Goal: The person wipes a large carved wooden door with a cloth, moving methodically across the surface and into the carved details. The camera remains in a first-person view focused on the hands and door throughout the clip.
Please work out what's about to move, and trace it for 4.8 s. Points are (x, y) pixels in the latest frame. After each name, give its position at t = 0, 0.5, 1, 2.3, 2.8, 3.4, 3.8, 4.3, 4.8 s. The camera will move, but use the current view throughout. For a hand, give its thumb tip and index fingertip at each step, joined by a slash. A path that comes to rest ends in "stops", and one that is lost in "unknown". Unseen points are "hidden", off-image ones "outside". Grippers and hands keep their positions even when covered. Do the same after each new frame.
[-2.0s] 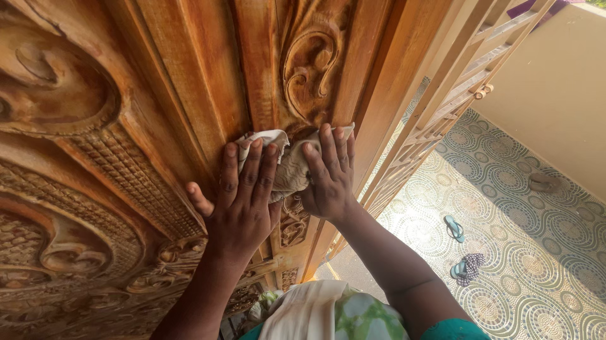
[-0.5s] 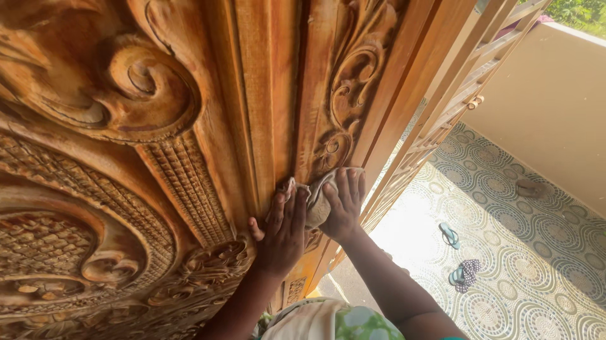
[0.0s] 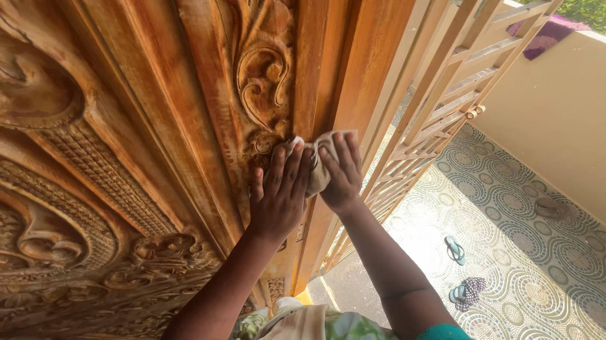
beige cleaning cloth: (317, 165) (283, 220) (174, 140) (179, 178) (205, 247) (67, 269) (175, 298) (205, 227) (245, 235)
left hand: (301, 182)/(303, 154) (273, 230)/(278, 212) (162, 158)/(137, 128) (169, 196)/(156, 165) (187, 259)/(185, 238) (57, 281)/outside (179, 302)/(180, 288) (189, 248)/(180, 232) (237, 260)/(236, 245)
right hand: (311, 161)/(323, 148) (276, 226)/(283, 207) (187, 162)/(169, 130) (182, 199)/(182, 166) (205, 256)/(185, 244) (58, 287)/(15, 278) (185, 301)/(177, 299) (213, 225)/(216, 217) (244, 238)/(238, 223)

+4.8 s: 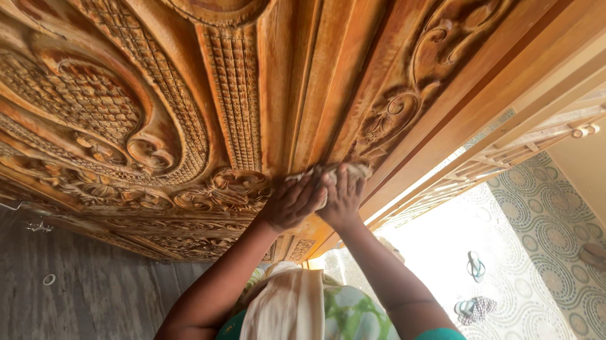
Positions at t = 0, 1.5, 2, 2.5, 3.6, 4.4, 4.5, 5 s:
beige cleaning cloth: (327, 181) (160, 167) (258, 175) (233, 168) (124, 122) (305, 11) (284, 23) outside
left hand: (313, 201)/(320, 187) (114, 164)/(93, 156) (244, 196)/(253, 180) (227, 175)/(231, 164) (127, 136)/(114, 117) (334, 121)/outside (280, 142)/outside (263, 70)/(275, 35)
right hand: (319, 185)/(327, 169) (135, 189)/(102, 177) (257, 196)/(254, 186) (255, 180)/(240, 167) (154, 144)/(129, 116) (305, 91)/(340, 50) (273, 94)/(325, 34) (279, 40)/outside

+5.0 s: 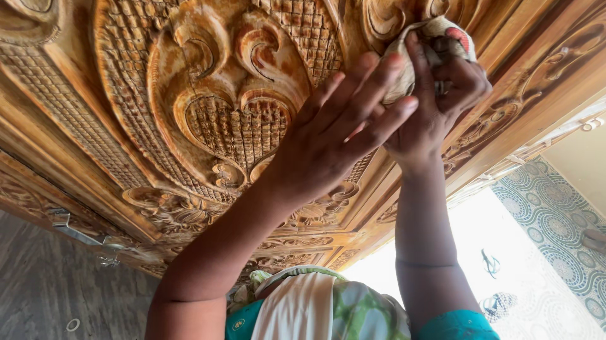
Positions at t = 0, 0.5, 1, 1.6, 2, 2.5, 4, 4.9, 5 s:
beige cleaning cloth: (426, 57) (458, 68) (374, 182) (451, 62) (355, 148) (173, 87) (306, 186) (209, 191) (186, 190)
left hand: (360, 120)/(396, 100) (414, 93)/(457, 71) (349, 200)/(367, 179) (429, 95)/(463, 63) (337, 170)/(351, 145) (127, 101)/(126, 79) (283, 203)/(299, 191) (179, 208)/(186, 193) (150, 207)/(158, 192)
right hand: (379, 95)/(422, 43) (424, 108)/(431, 68) (341, 201)/(352, 183) (424, 85)/(447, 57) (329, 175)/(344, 152) (170, 128)/(146, 94) (306, 206)/(300, 199) (209, 210)/(198, 202) (182, 207)/(170, 199)

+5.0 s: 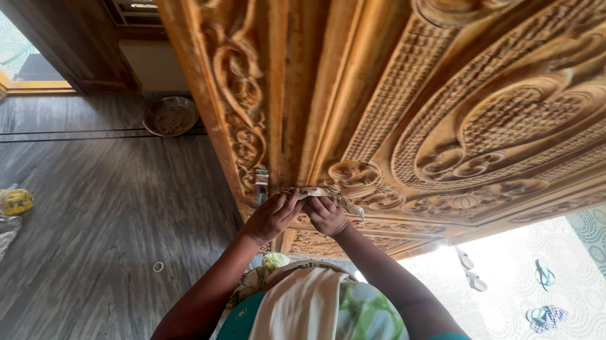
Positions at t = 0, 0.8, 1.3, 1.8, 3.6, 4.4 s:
beige cleaning cloth: (320, 196) outside (270, 108) (285, 161) hidden (490, 197)
left hand: (292, 209)/(302, 196) (216, 11)/outside (244, 137)/(244, 104) (278, 189)/(270, 163) outside (475, 215)/(503, 204)
right hand: (310, 210)/(304, 203) outside (255, 138)/(245, 108) (283, 185)/(272, 170) outside (463, 202)/(484, 194)

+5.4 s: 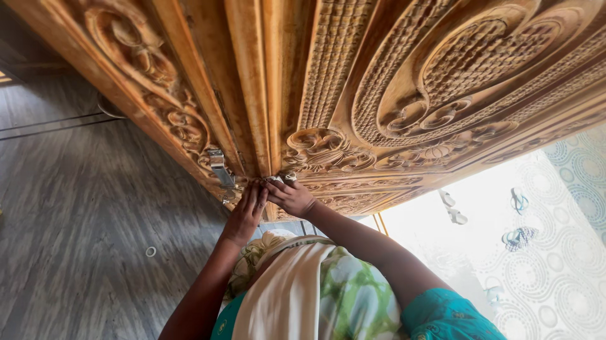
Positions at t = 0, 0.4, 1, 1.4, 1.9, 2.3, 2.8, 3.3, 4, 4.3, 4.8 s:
beige cleaning cloth: (279, 179) (348, 179) (450, 176) (558, 115) (574, 95) (484, 144) (408, 185) (305, 195) (238, 153) (215, 88) (194, 19)
left hand: (259, 205)/(267, 186) (329, 199)/(339, 185) (437, 187)/(446, 176) (551, 144)/(560, 137) (551, 125)/(577, 105) (451, 192)/(459, 177) (397, 197)/(402, 184) (289, 208)/(292, 197) (232, 167)/(222, 147) (201, 114)/(193, 92) unknown
right hand: (278, 199)/(264, 191) (343, 195)/(334, 187) (437, 181)/(441, 174) (526, 119)/(553, 115) (525, 111)/(560, 98) (434, 183)/(456, 170) (404, 192)/(401, 177) (305, 207)/(293, 193) (232, 178)/(223, 154) (221, 116)/(192, 96) unknown

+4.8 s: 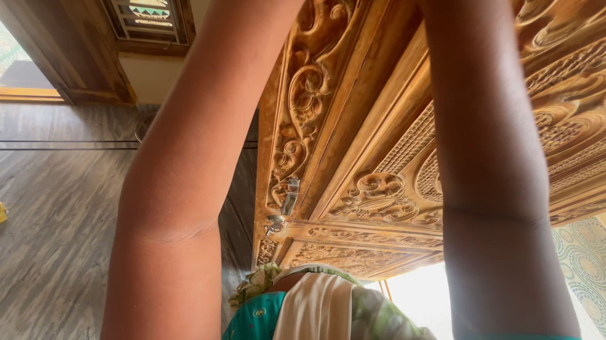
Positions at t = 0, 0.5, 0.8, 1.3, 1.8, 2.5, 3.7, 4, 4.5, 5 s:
beige cleaning cloth: (313, 88) (333, 6) (307, 82) (306, 172) (383, 55) (376, 195) (509, 250) (542, 258) (555, 226) (471, 185)

